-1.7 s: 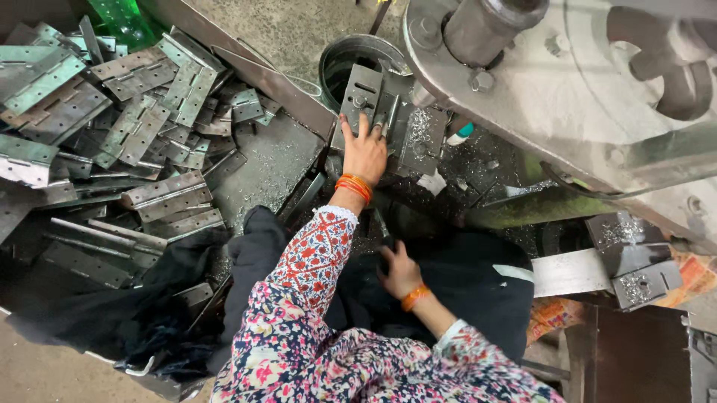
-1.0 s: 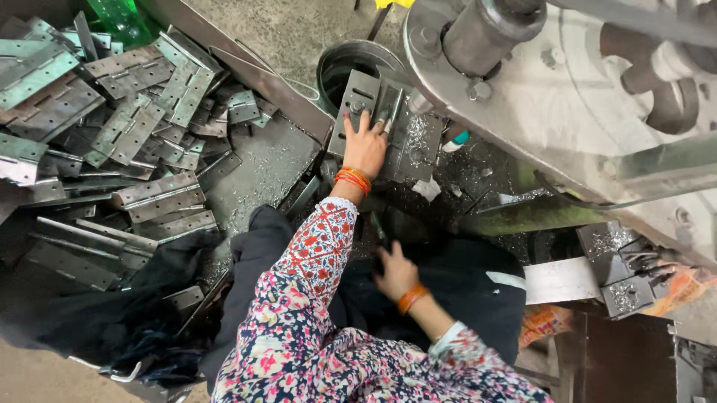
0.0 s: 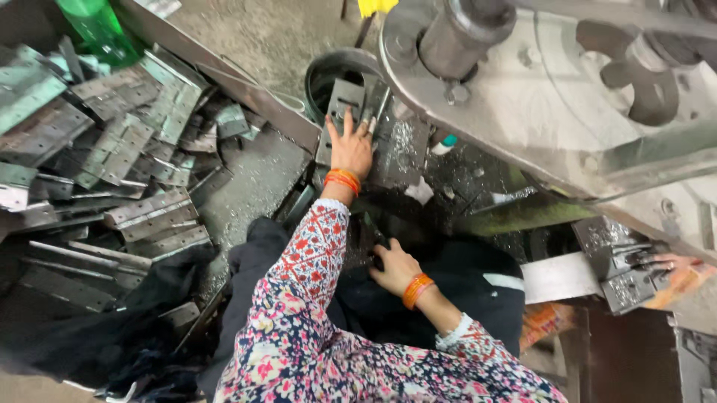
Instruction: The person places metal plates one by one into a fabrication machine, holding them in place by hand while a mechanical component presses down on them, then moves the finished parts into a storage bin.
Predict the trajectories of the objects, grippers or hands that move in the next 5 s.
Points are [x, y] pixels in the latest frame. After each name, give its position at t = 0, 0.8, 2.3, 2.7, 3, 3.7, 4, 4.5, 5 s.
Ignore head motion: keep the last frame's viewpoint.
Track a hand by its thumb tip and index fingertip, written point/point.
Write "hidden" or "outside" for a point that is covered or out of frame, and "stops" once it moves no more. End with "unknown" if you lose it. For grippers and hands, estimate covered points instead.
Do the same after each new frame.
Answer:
metal lever with black grip: [378, 238] [375, 239] [383, 212] [383, 212] [383, 212] [378, 234] [380, 215] [383, 221] [383, 245]
steel hinge plate: [378, 114] [377, 112] [389, 152] [380, 157] [375, 147] [370, 135] [370, 125] [369, 120] [380, 116]
left hand: [368, 140]/[368, 122] [368, 133]/[372, 112] [353, 158]/[353, 143] [350, 147]/[347, 119] [361, 184]/[365, 159] [357, 170]/[359, 156] [363, 155]/[361, 144] [364, 152]/[363, 142] [374, 146]/[373, 135]
right hand: [371, 268]/[374, 249] [370, 271]/[370, 248] [408, 174]/[419, 160] [394, 188]/[392, 172] [378, 190]/[374, 169] [371, 269]/[372, 245] [377, 245]/[379, 226] [379, 251]/[379, 238] [377, 278]/[378, 261]

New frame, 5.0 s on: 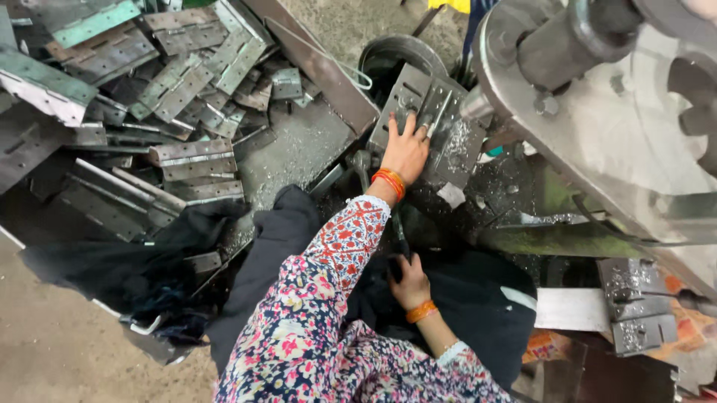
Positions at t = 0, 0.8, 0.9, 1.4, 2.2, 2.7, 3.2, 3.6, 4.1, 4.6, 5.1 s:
metal lever with black grip: [401, 244] [404, 240] [410, 238] [410, 242] [399, 250] [401, 215] [403, 203] [412, 214] [423, 215] [420, 216] [416, 217]
steel hinge plate: [194, 159] [194, 159] [194, 159] [194, 159] [194, 159] [194, 159] [193, 138] [191, 151] [322, 142] [431, 153] [431, 149]
left hand: [422, 145]/[422, 134] [424, 143]/[423, 122] [427, 144]/[424, 124] [426, 144]/[428, 123] [421, 141]/[424, 121] [387, 125]/[379, 97] [215, 142]/[213, 128] [199, 151]/[206, 138] [303, 152]/[309, 117] [419, 170]/[422, 142] [408, 174]/[412, 159]
right hand: [389, 274]/[394, 258] [395, 264]/[397, 249] [399, 265]/[402, 247] [400, 267]/[402, 251] [384, 278]/[390, 254] [398, 248]/[404, 229] [403, 229]/[407, 216] [409, 239]/[414, 229] [411, 238]/[419, 230] [408, 241]/[416, 230] [403, 253]/[412, 232]

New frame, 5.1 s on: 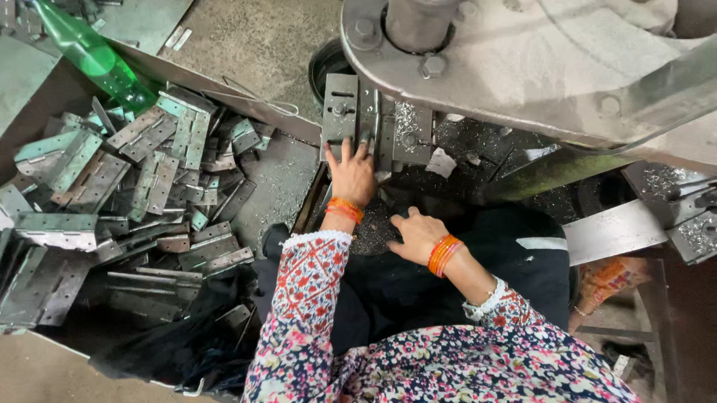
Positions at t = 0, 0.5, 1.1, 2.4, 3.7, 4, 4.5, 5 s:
metal lever with black grip: [393, 206] [399, 234] [400, 228] [400, 217] [397, 202] stops
steel hinge plate: [373, 139] [374, 130] [372, 117] [372, 108] [379, 138] [390, 147] [381, 149] [378, 133]
left hand: [370, 170]/[368, 153] [373, 162]/[372, 143] [371, 153]/[368, 138] [371, 135]/[370, 115] [371, 167]/[370, 146] [355, 154]/[353, 146] [369, 160]/[355, 131] [371, 165]/[373, 147]
right hand: [390, 247]/[394, 222] [396, 271]/[395, 248] [400, 260]/[400, 240] [399, 252]/[401, 232] [395, 229]/[400, 201] [409, 173]/[418, 153] [400, 182]/[392, 165] [404, 242]/[403, 212]

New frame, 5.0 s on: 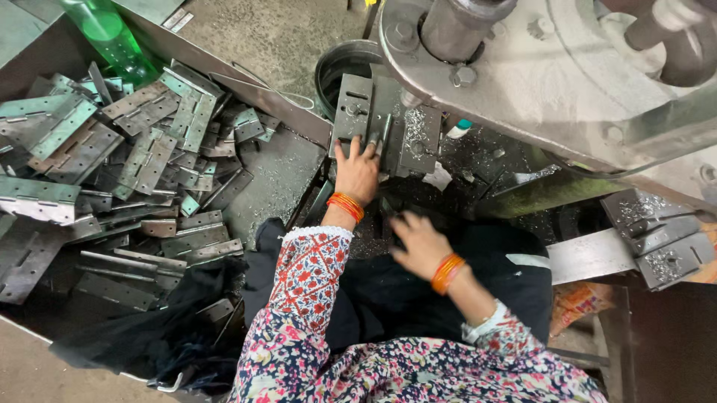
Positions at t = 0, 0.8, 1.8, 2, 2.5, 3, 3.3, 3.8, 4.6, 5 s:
metal lever with black grip: [392, 213] [391, 235] [392, 218] [391, 232] [394, 214] [392, 212] [379, 204] [382, 206] stops
steel hinge plate: [384, 140] [382, 120] [381, 104] [380, 102] [381, 98] [380, 90] stops
steel hinge plate: [149, 261] [149, 261] [149, 261] [149, 261] [149, 261] [149, 261] [149, 261] [148, 250] [330, 173] [383, 152]
left hand: [373, 171]/[376, 154] [373, 155]/[371, 142] [377, 144]/[374, 131] [377, 139]/[375, 125] [379, 133]/[375, 117] [362, 144]/[355, 120] [268, 192]/[246, 169] [192, 246]/[192, 239] [305, 153]/[290, 110] [367, 129]/[363, 95]
right hand: [396, 250]/[398, 221] [385, 263]/[385, 244] [392, 254]/[393, 231] [389, 263]/[393, 241] [391, 254]/[392, 231] [395, 243]/[394, 222] [378, 217]/[378, 195] [383, 220]/[383, 204] [386, 225]/[387, 210] [388, 230]/[387, 214]

